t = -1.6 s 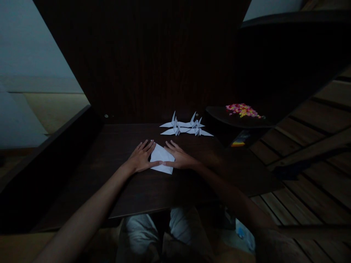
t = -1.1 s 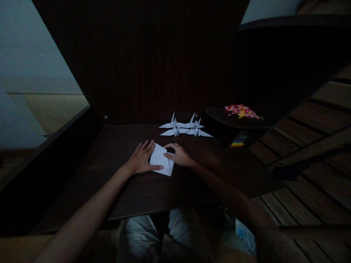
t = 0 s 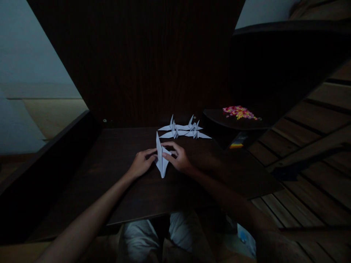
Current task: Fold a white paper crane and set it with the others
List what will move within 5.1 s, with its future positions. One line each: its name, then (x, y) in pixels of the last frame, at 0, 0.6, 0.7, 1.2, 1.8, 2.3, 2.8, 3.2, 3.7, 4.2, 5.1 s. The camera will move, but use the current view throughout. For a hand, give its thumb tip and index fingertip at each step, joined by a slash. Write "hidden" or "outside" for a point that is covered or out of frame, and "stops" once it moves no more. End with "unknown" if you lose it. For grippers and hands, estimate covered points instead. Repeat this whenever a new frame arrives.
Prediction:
left hand: (156, 157)/(162, 151) (156, 152)/(159, 148) (157, 154)/(159, 149) (156, 155)/(155, 144) (156, 170)/(157, 158) (154, 171)/(156, 159) (154, 168)/(156, 160) (154, 163)/(156, 161) (150, 159)/(156, 157) (152, 161)/(158, 150) (149, 160)/(157, 151)
right hand: (164, 155)/(162, 146) (161, 161)/(154, 154) (162, 159)/(157, 151) (165, 152)/(163, 145) (163, 163)/(160, 156) (168, 173)/(160, 157) (167, 166)/(161, 158) (169, 163)/(161, 155) (172, 159)/(163, 155) (169, 159)/(160, 153) (165, 155)/(165, 153)

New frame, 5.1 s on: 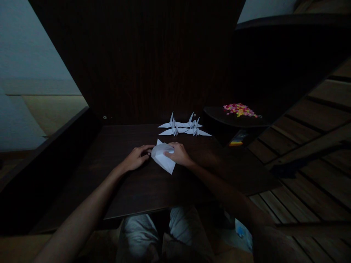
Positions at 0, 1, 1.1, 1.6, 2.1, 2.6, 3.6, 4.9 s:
left hand: (148, 156)/(156, 148) (159, 157)/(158, 147) (159, 156)/(158, 147) (158, 156)/(158, 148) (158, 157)/(162, 157) (158, 160)/(165, 162) (158, 158)/(161, 153) (159, 160)/(158, 143)
right hand: (164, 152)/(165, 150) (164, 153)/(165, 148) (165, 154)/(165, 148) (163, 152)/(164, 147) (161, 150)/(163, 149) (162, 146)/(159, 146) (168, 154)/(163, 151) (162, 151)/(161, 152)

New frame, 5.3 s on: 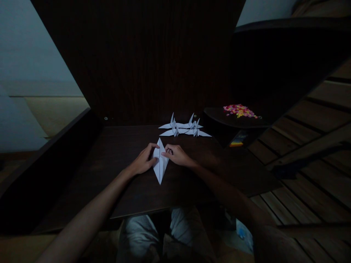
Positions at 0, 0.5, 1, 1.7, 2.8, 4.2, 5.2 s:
left hand: (157, 159)/(159, 148) (157, 159)/(161, 152) (158, 157)/(161, 152) (156, 156)/(159, 156) (158, 167)/(159, 161) (159, 166)/(162, 158) (157, 154)/(160, 153)
right hand: (162, 154)/(165, 155) (161, 157)/(161, 144) (160, 164)/(157, 150) (162, 156)/(160, 151) (164, 167)/(160, 163) (166, 160)/(160, 158) (164, 157)/(161, 150)

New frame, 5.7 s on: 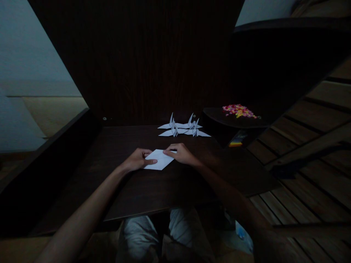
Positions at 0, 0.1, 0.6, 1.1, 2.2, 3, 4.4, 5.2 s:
left hand: (159, 162)/(157, 159) (158, 162)/(156, 160) (158, 157)/(153, 163) (156, 152)/(150, 157) (159, 158)/(159, 151) (160, 169)/(160, 163) (157, 160)/(161, 159) (159, 168)/(160, 160)
right hand: (164, 152)/(164, 154) (163, 154)/(162, 154) (163, 156)/(160, 151) (163, 154)/(161, 151) (162, 155)/(163, 153) (165, 160)/(162, 161) (163, 159)/(162, 156) (167, 166)/(163, 162)

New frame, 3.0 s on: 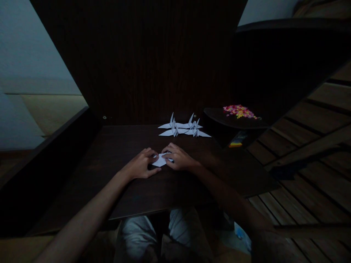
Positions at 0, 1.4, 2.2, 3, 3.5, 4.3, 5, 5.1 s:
left hand: (160, 169)/(160, 163) (157, 160)/(161, 159) (159, 168)/(159, 160) (157, 164)/(159, 161) (158, 161)/(160, 158) (157, 156)/(157, 147) (158, 161)/(162, 155) (157, 161)/(163, 154)

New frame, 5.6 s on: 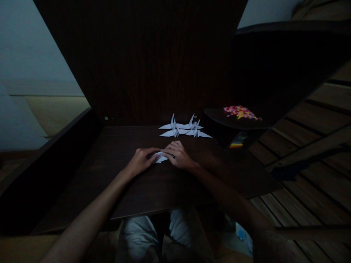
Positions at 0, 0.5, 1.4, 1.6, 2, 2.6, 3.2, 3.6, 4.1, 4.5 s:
white origami paper: (160, 157) (158, 162) (159, 162) (159, 162) (160, 164) (157, 165) (163, 162) stops
left hand: (160, 155)/(161, 152) (159, 159)/(159, 158) (157, 160)/(159, 159) (157, 160)/(159, 159) (161, 160)/(159, 162) (158, 162)/(159, 164) (159, 161)/(161, 161) (159, 167)/(160, 162) (161, 164)/(160, 162) (160, 158)/(158, 159)
right hand: (163, 154)/(159, 152) (161, 161)/(158, 157) (160, 163)/(159, 158) (160, 163)/(159, 157) (160, 164)/(161, 161) (161, 169)/(161, 166) (165, 160)/(164, 160) (168, 160)/(163, 160) (165, 159)/(164, 160) (164, 156)/(164, 149)

